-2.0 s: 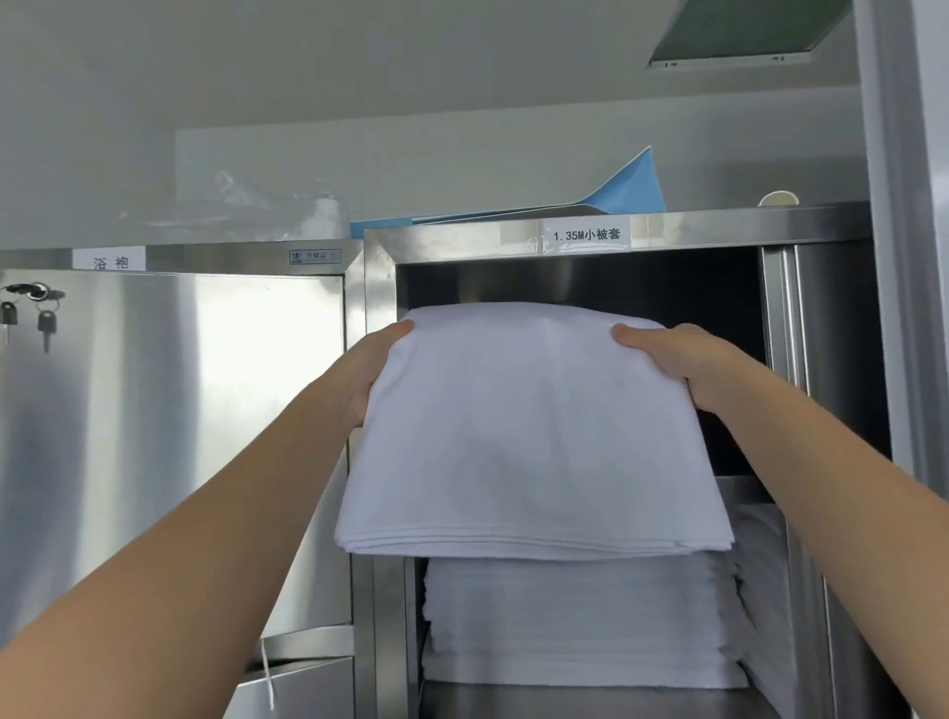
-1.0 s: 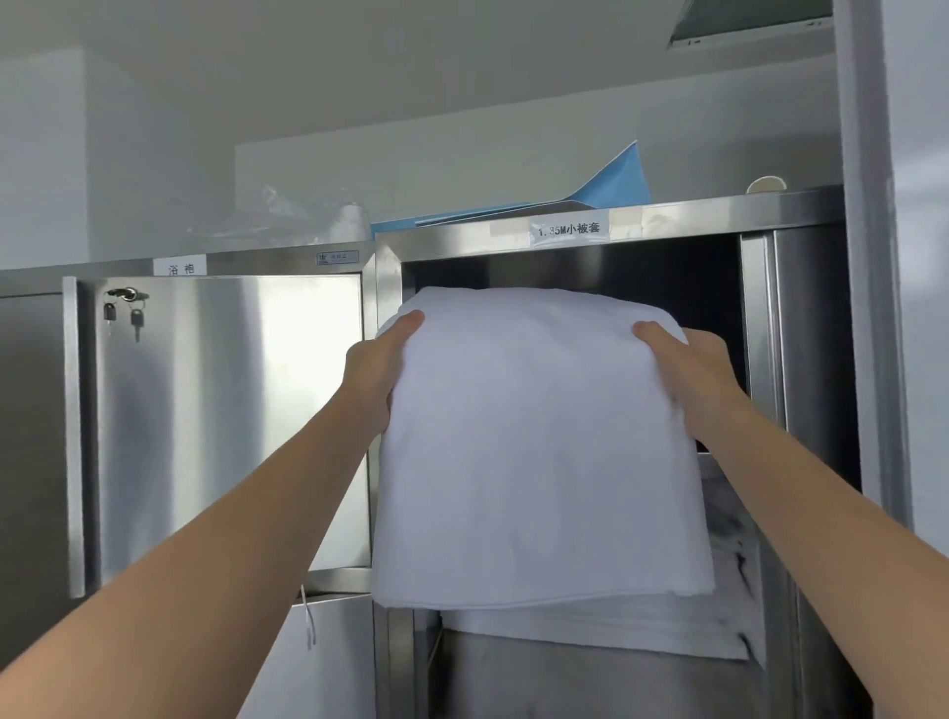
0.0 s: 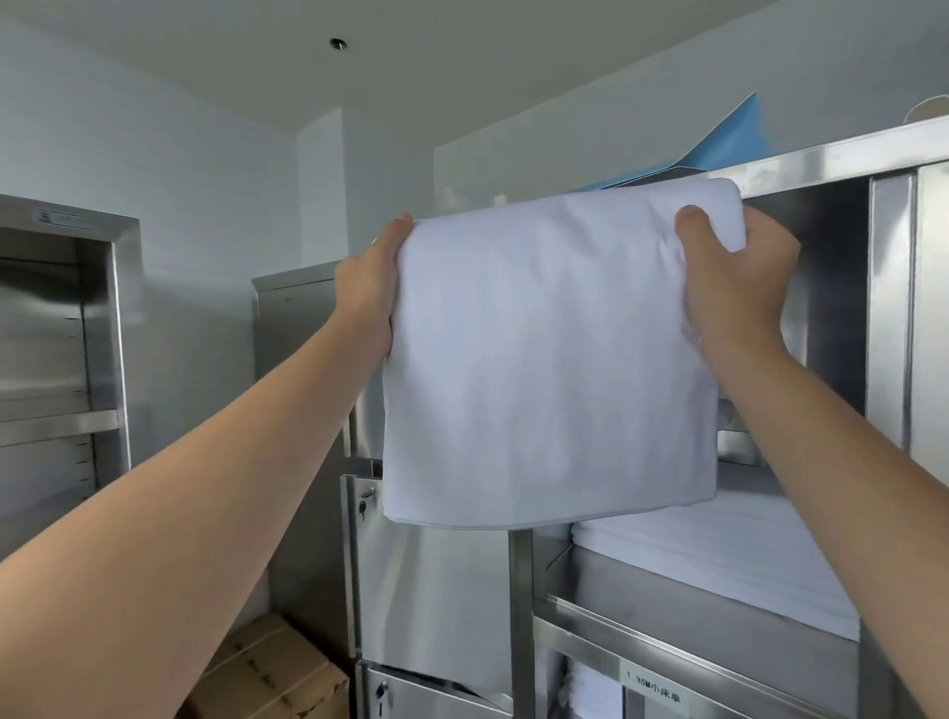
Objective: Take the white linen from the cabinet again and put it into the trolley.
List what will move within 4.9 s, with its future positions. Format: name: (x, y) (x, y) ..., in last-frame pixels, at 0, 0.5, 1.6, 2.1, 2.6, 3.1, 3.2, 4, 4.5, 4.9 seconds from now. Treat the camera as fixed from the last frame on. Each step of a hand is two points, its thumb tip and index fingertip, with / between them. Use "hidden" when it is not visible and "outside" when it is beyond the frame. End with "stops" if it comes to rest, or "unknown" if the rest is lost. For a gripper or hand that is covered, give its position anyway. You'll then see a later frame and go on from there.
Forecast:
folded white linen: (552, 344) (342, 360) outside outside hidden hidden hidden hidden hidden hidden
left hand: (418, 218)/(413, 248) (179, 211)/(182, 250) outside unknown
right hand: (687, 211)/(714, 257) (471, 226)/(493, 262) outside/(11, 413) outside outside unknown

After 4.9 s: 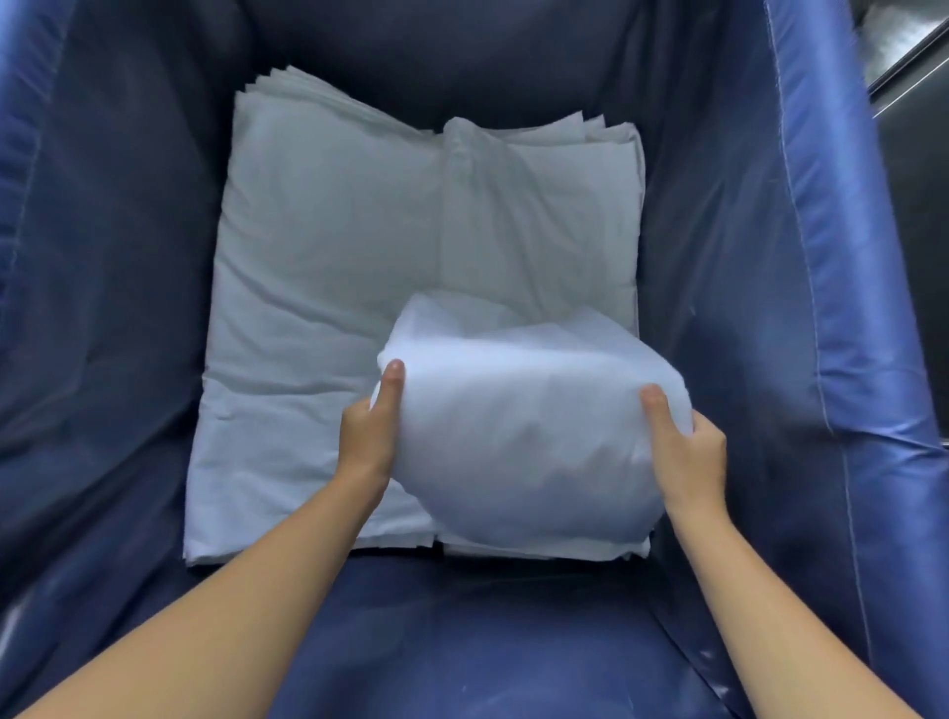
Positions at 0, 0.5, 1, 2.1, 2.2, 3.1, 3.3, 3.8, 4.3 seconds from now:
folded white linen: (531, 422) (528, 417) (522, 429) (522, 323) (518, 331) (527, 323) stops
left hand: (395, 359)/(413, 398) (413, 326)/(409, 347) (432, 330)/(424, 341) (456, 256)/(439, 260) (459, 267)/(443, 278) (466, 403)/(438, 397) (472, 380)/(426, 334) (511, 277)/(490, 228) (504, 201)/(483, 162)
right hand: (648, 385)/(651, 431) (639, 321)/(613, 354) (581, 340)/(591, 363) (574, 300)/(604, 270) (571, 311)/(605, 276) (535, 459)/(572, 422) (532, 411)/(570, 375) (540, 292)/(571, 258) (555, 222)/(595, 189)

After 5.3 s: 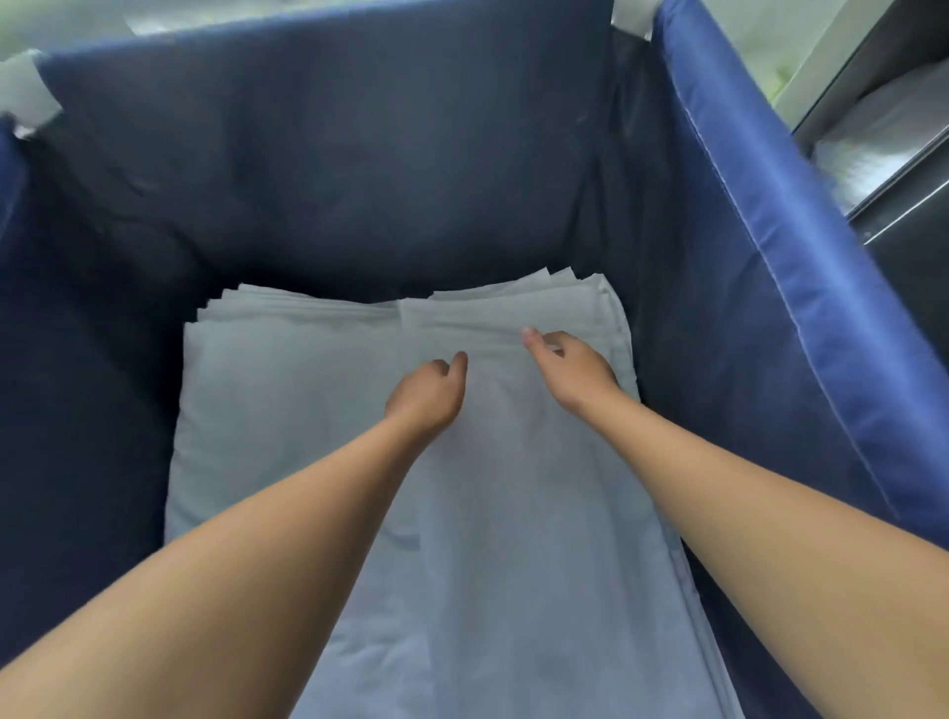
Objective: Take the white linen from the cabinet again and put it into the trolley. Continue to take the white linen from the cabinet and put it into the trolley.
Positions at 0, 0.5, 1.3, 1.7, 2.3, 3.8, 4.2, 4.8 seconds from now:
left hand: (460, 350)/(451, 391) (278, 14)/(361, 104) unknown
right hand: (526, 324)/(539, 341) outside/(495, 5) unknown

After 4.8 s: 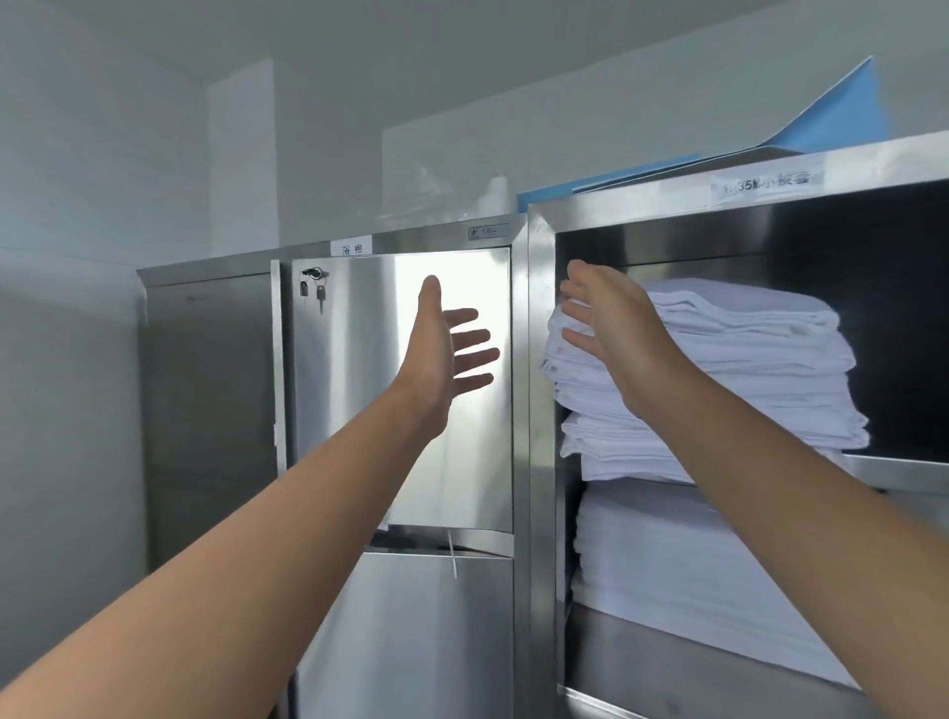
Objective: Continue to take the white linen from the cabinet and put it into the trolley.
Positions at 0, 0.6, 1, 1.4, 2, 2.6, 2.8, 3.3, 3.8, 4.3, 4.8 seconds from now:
folded white linen: (712, 307) (712, 307) (712, 307) (709, 308) (722, 306) (745, 305) (760, 312) (763, 312) (744, 319) (730, 347) (728, 348)
left hand: (433, 279)/(483, 315) (506, 283)/(539, 310) (507, 287)/(544, 309) (508, 287)/(541, 307) (539, 266)/(558, 296) (556, 259)/(578, 292) (589, 269)/(593, 291) (611, 277)/(611, 287) (613, 262)/(626, 278) (618, 259)/(625, 267) (613, 266)/(625, 274)
right hand: (567, 268)/(562, 269) (562, 297)/(568, 274) (544, 314)/(563, 296) (542, 316)/(571, 304) (565, 305)/(586, 296) (602, 265)/(612, 260) (599, 300)/(604, 297) (605, 310)/(607, 301) (545, 329)/(587, 319) (678, 274)/(709, 280) (702, 274)/(727, 294)

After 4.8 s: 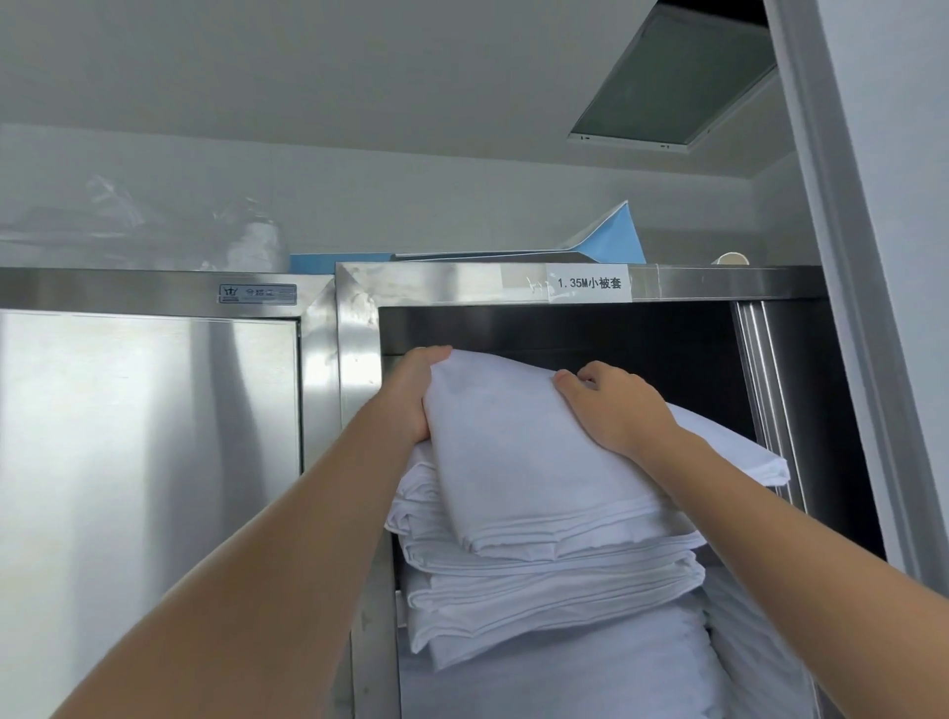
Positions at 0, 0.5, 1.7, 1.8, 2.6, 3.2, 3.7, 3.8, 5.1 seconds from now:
folded white linen: (556, 445) (554, 475) (563, 492) (562, 500) (582, 546) (646, 584) outside outside hidden
left hand: (456, 356)/(470, 365) (470, 359)/(484, 366) (441, 320)/(459, 358) (435, 335)/(438, 363) (448, 372)/(462, 388) (448, 384)/(434, 425) (502, 518)/(509, 625) (528, 528)/(537, 650) outside
right hand: (561, 369)/(576, 390) (603, 364)/(622, 385) (632, 374)/(658, 412) (637, 369)/(674, 407) (656, 404)/(658, 423) (757, 397)/(780, 440) outside outside unknown

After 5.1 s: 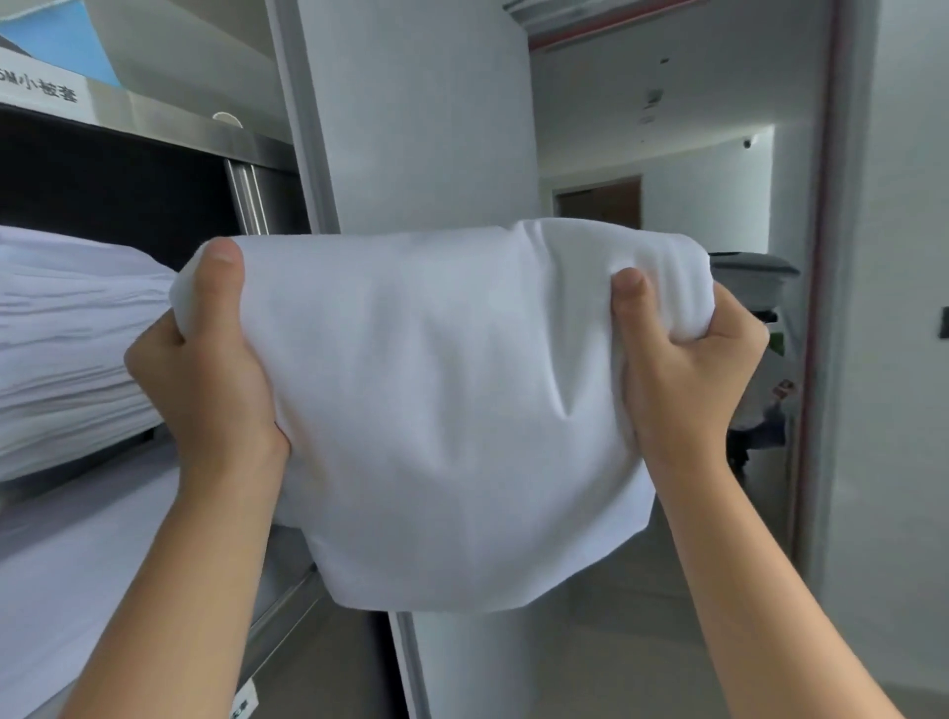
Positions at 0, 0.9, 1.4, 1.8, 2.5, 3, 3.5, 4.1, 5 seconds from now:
folded white linen: (452, 400) outside outside outside hidden hidden hidden hidden hidden
left hand: (226, 245)/(248, 314) (805, 205)/(801, 273) outside outside unknown
right hand: (621, 269)/(686, 352) outside unknown

